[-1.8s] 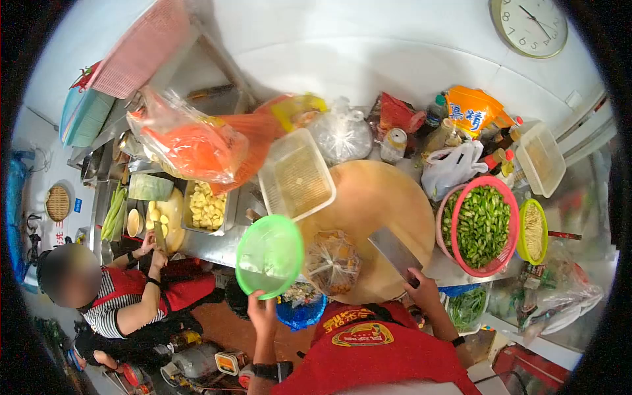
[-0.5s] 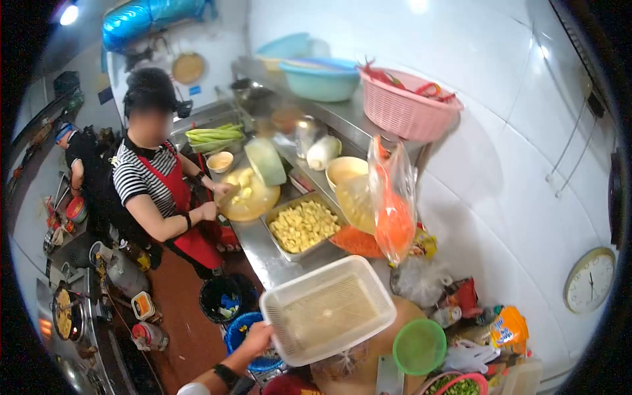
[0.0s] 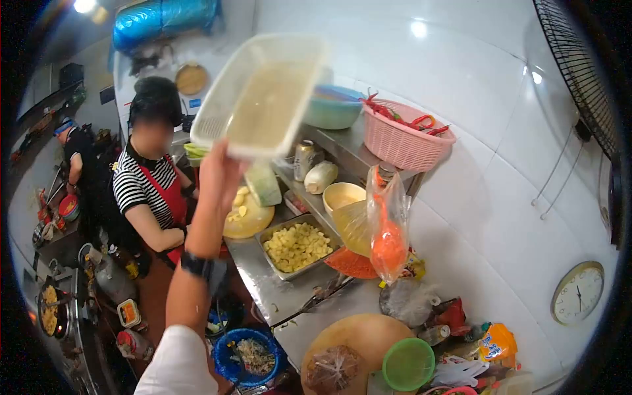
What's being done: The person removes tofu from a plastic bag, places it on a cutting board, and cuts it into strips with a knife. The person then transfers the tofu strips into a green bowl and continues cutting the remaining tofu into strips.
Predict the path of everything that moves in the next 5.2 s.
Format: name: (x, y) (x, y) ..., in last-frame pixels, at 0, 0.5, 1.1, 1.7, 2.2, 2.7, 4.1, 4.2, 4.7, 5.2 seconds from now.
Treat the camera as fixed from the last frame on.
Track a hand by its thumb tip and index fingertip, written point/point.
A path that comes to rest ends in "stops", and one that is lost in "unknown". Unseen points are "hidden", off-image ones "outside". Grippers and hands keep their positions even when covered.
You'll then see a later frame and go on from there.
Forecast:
green plastic bowl: (409, 364) (409, 364) (409, 364) (373, 310) (369, 295) stops
clear plastic bag of tofu: (333, 370) (337, 369) (342, 366) (338, 367) (338, 362) (337, 361) (411, 342) (409, 344) (404, 350) (399, 350)

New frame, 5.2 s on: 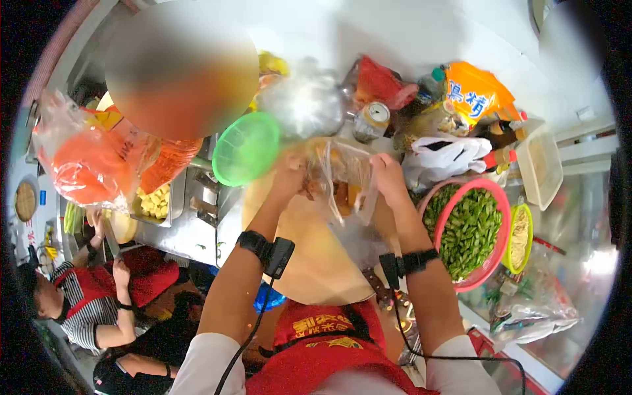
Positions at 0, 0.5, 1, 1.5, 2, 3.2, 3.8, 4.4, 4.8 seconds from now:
cleaver: (359, 243) (359, 243) (359, 243) (358, 243) (362, 249) (338, 245) (331, 257) (338, 254) (335, 251)
clear plastic bag of tofu: (338, 180) (346, 180) (341, 165) (341, 171) (346, 172) (331, 171) stops
stack of brown tofu squares: hidden hidden hidden hidden (347, 222) (298, 238) (306, 244) stops
left hand: (305, 166)/(303, 158) (295, 176)/(300, 175) (297, 137)/(294, 133) (315, 179)/(319, 162) (330, 199)/(330, 167) (301, 249)/(280, 226) (302, 249)/(296, 235) (311, 258)/(309, 243) (306, 261)/(304, 244)
right hand: (373, 158)/(374, 160) (386, 154)/(380, 160) (387, 144)/(384, 148) (372, 274)/(375, 266) (367, 292)/(376, 269) (345, 286)/(346, 275) stops

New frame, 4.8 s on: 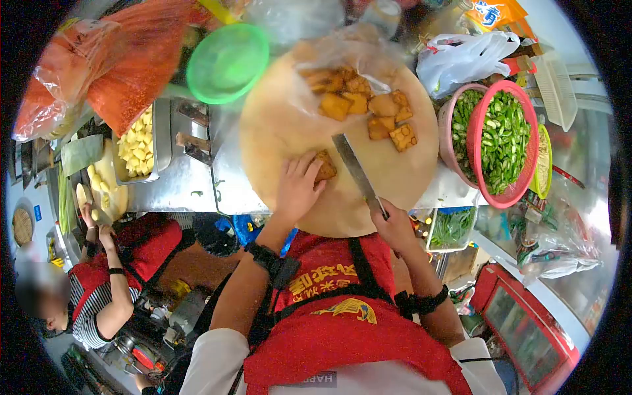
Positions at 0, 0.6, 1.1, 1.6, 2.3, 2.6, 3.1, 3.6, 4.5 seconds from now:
cleaver: (354, 169) (351, 173) (354, 178) (342, 167) (345, 180) (342, 177) (340, 184) (336, 178) (339, 187)
left hand: (323, 182)/(318, 161) (332, 176)/(326, 157) (328, 174)/(327, 164) (331, 173)/(328, 164) (329, 171)/(325, 167) (328, 178)/(326, 168) (326, 181)/(324, 171) (326, 182)/(324, 172) (322, 181)/(319, 172)
right hand: (374, 213)/(373, 201) (371, 212)/(373, 200) (379, 215)/(376, 205) (364, 199)/(364, 195) (371, 217)/(370, 203) (370, 211)/(366, 198) (368, 219)/(366, 206) (360, 212)/(360, 203) (367, 221)/(365, 213)

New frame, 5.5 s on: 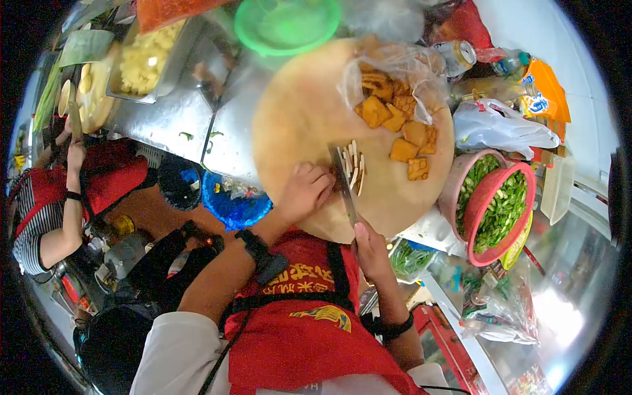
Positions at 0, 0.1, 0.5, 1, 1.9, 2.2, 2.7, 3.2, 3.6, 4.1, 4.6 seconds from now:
cleaver: (345, 186) (346, 184) (347, 202) (343, 191) (349, 206) (351, 208) (361, 193) (352, 191) (353, 187) (347, 175) (349, 183)
stack of brown tofu squares: (331, 176) (332, 176) (332, 180) (333, 182) (345, 181) (345, 181) hidden hidden hidden hidden hidden
stack of brown tofu squares: (373, 112) (373, 112) (373, 112) (373, 112) (390, 115) (392, 116) (332, 165) stops
left hand: (331, 188)/(331, 180) (331, 187)/(332, 179) (329, 191)/(329, 180) (326, 187)/(328, 180) (382, 127)/(394, 112) (389, 124)/(395, 114) (328, 182)/(331, 165) (332, 179)/(328, 157) (327, 175)/(328, 164) stops
right hand: (358, 225)/(353, 216) (358, 224)/(353, 215) (364, 249)/(361, 239) (355, 230)/(350, 220) (364, 252)/(362, 236) (368, 252)/(363, 240) (376, 237)/(369, 224) (366, 232)/(360, 222) (366, 230)/(361, 220) (357, 215)/(353, 211) (362, 224)/(358, 216)

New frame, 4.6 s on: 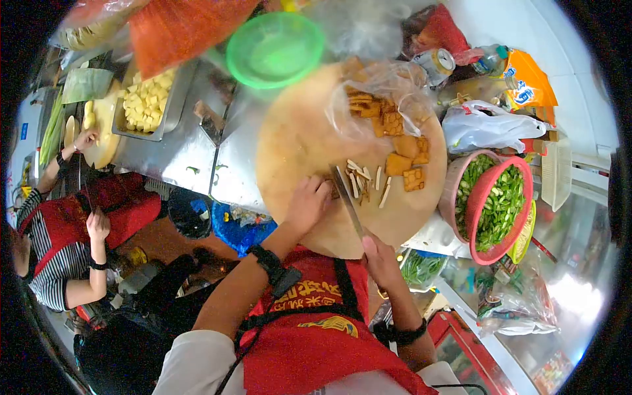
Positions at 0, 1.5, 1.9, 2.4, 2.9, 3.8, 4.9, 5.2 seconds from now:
cleaver: (348, 201) (333, 197) (330, 196) (332, 212) (336, 217) (333, 216) (331, 215) (327, 205)
stack of brown tofu squares: (332, 189) (322, 192) (320, 192) (319, 193) (319, 192) (316, 193) (312, 199) (315, 200)
left hand: (326, 196)/(326, 189) (319, 206)/(320, 198) (319, 207)/(322, 195) (315, 204)/(317, 190) (316, 202)/(314, 195) stops
right hand: (363, 238)/(360, 231) (348, 234)/(347, 227) (348, 235)/(345, 226) (354, 256)/(353, 239) (358, 254)/(353, 241) (355, 253)/(350, 244) (354, 257)/(352, 245) (345, 242)/(344, 231)

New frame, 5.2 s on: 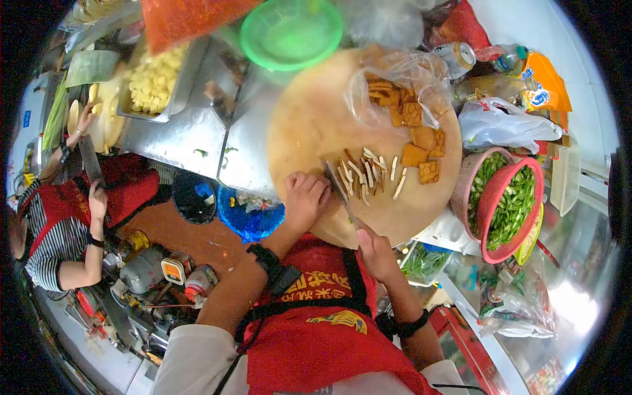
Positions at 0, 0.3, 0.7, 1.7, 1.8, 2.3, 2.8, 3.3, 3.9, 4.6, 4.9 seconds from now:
green plastic bowl: (291, 34) (291, 34) (291, 34) (291, 34) (291, 34) (291, 34) (291, 34) (274, 57) (294, 33) (332, 94) (332, 94)
cleaver: (341, 194) (361, 206) (388, 232) (407, 202) (405, 198) (367, 187) (347, 88) (328, 20) (400, 200) (389, 206) (384, 206)
pile of tofu strips: (364, 175) (371, 182) (383, 179) (378, 180) (379, 179) (366, 171) (329, 58) (308, 44) (291, 34) (331, 96) (331, 96)
left hand: (328, 191)/(326, 183) (317, 183)/(314, 173) (385, 220)/(398, 187) (358, 194)/(350, 162) (362, 194)/(353, 163) (373, 185)/(362, 155) (357, 74)/(324, 39) (291, 16)/(281, 9) (270, 56)/(275, 59) (314, 155)/(314, 155) (420, 155)/(430, 139)
right hand: (358, 233)/(356, 221) (382, 249)/(386, 229) (388, 265)/(396, 247) (404, 242)/(401, 246) (400, 239)/(396, 241) (356, 232)/(355, 236) (344, 150)/(349, 159) (338, 46)/(345, 50) (413, 238)/(410, 242) (393, 253)/(398, 232) (389, 253)/(394, 233)

